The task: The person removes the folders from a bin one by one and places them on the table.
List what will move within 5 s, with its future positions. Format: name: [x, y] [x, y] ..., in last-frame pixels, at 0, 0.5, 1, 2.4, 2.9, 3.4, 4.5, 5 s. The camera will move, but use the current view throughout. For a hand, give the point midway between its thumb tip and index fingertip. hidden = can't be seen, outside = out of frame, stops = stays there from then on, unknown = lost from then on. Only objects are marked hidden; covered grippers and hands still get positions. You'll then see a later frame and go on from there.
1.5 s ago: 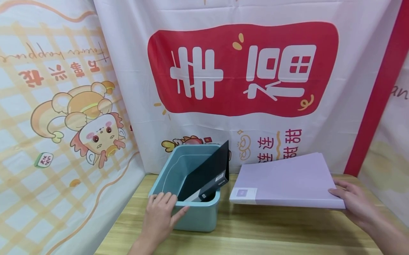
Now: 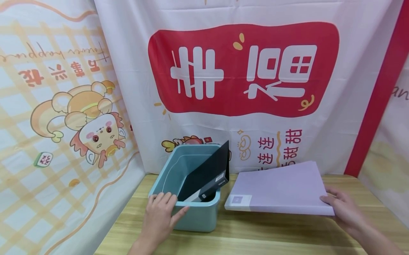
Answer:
lavender folder: [279, 189] [276, 191] [273, 196] [270, 206] stops
right hand: [316, 193] [313, 193] [310, 198] [306, 221] [306, 228] [302, 215] [287, 186] [288, 188]

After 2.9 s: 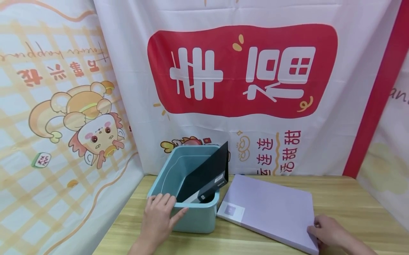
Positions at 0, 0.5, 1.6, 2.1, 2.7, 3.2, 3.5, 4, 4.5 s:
right hand: [305, 229] [301, 216] [285, 187] [287, 189] [288, 194] stops

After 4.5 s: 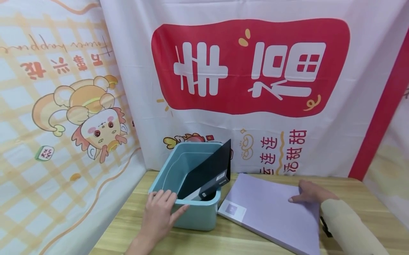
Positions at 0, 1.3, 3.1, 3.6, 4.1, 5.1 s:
lavender folder: [272, 210] [279, 213] [289, 213] hidden hidden [275, 198]
right hand: [291, 195] [302, 193] [321, 204] unknown

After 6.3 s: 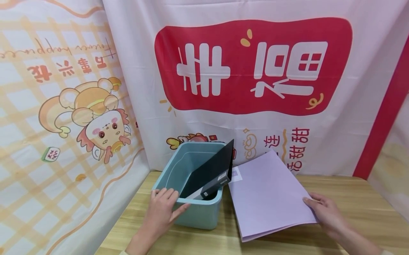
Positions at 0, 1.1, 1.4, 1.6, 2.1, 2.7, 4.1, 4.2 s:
lavender folder: [269, 196] [261, 198] [261, 200] [260, 200] [258, 203] [257, 205] [256, 210] [256, 210]
right hand: [302, 195] [294, 201] [292, 205] [290, 207] [285, 215] [284, 221] [285, 231] [285, 231]

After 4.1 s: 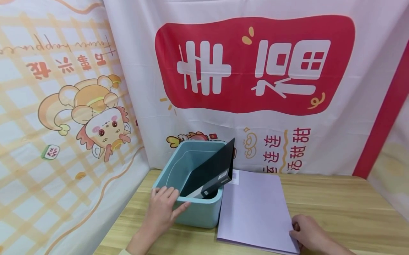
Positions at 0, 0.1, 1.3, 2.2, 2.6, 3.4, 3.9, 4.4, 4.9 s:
right hand: [285, 230] [285, 230] [268, 200] [248, 165] [241, 159] [232, 152] [226, 153] [225, 155] [225, 156]

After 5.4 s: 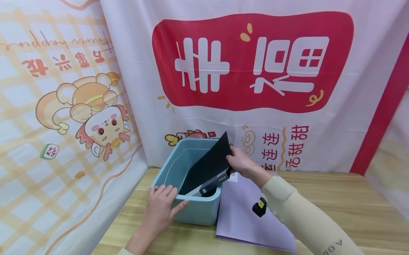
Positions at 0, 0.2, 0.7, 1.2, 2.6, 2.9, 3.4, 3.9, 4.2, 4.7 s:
black folder: [207, 167] [207, 167] [207, 166] [207, 165] [209, 163] [209, 162] [209, 161] [210, 159] [211, 158] [213, 156]
right hand: [222, 153] [222, 154] [224, 151] [226, 150] [229, 150] [229, 150] [230, 149] [234, 149] [237, 149] [240, 148]

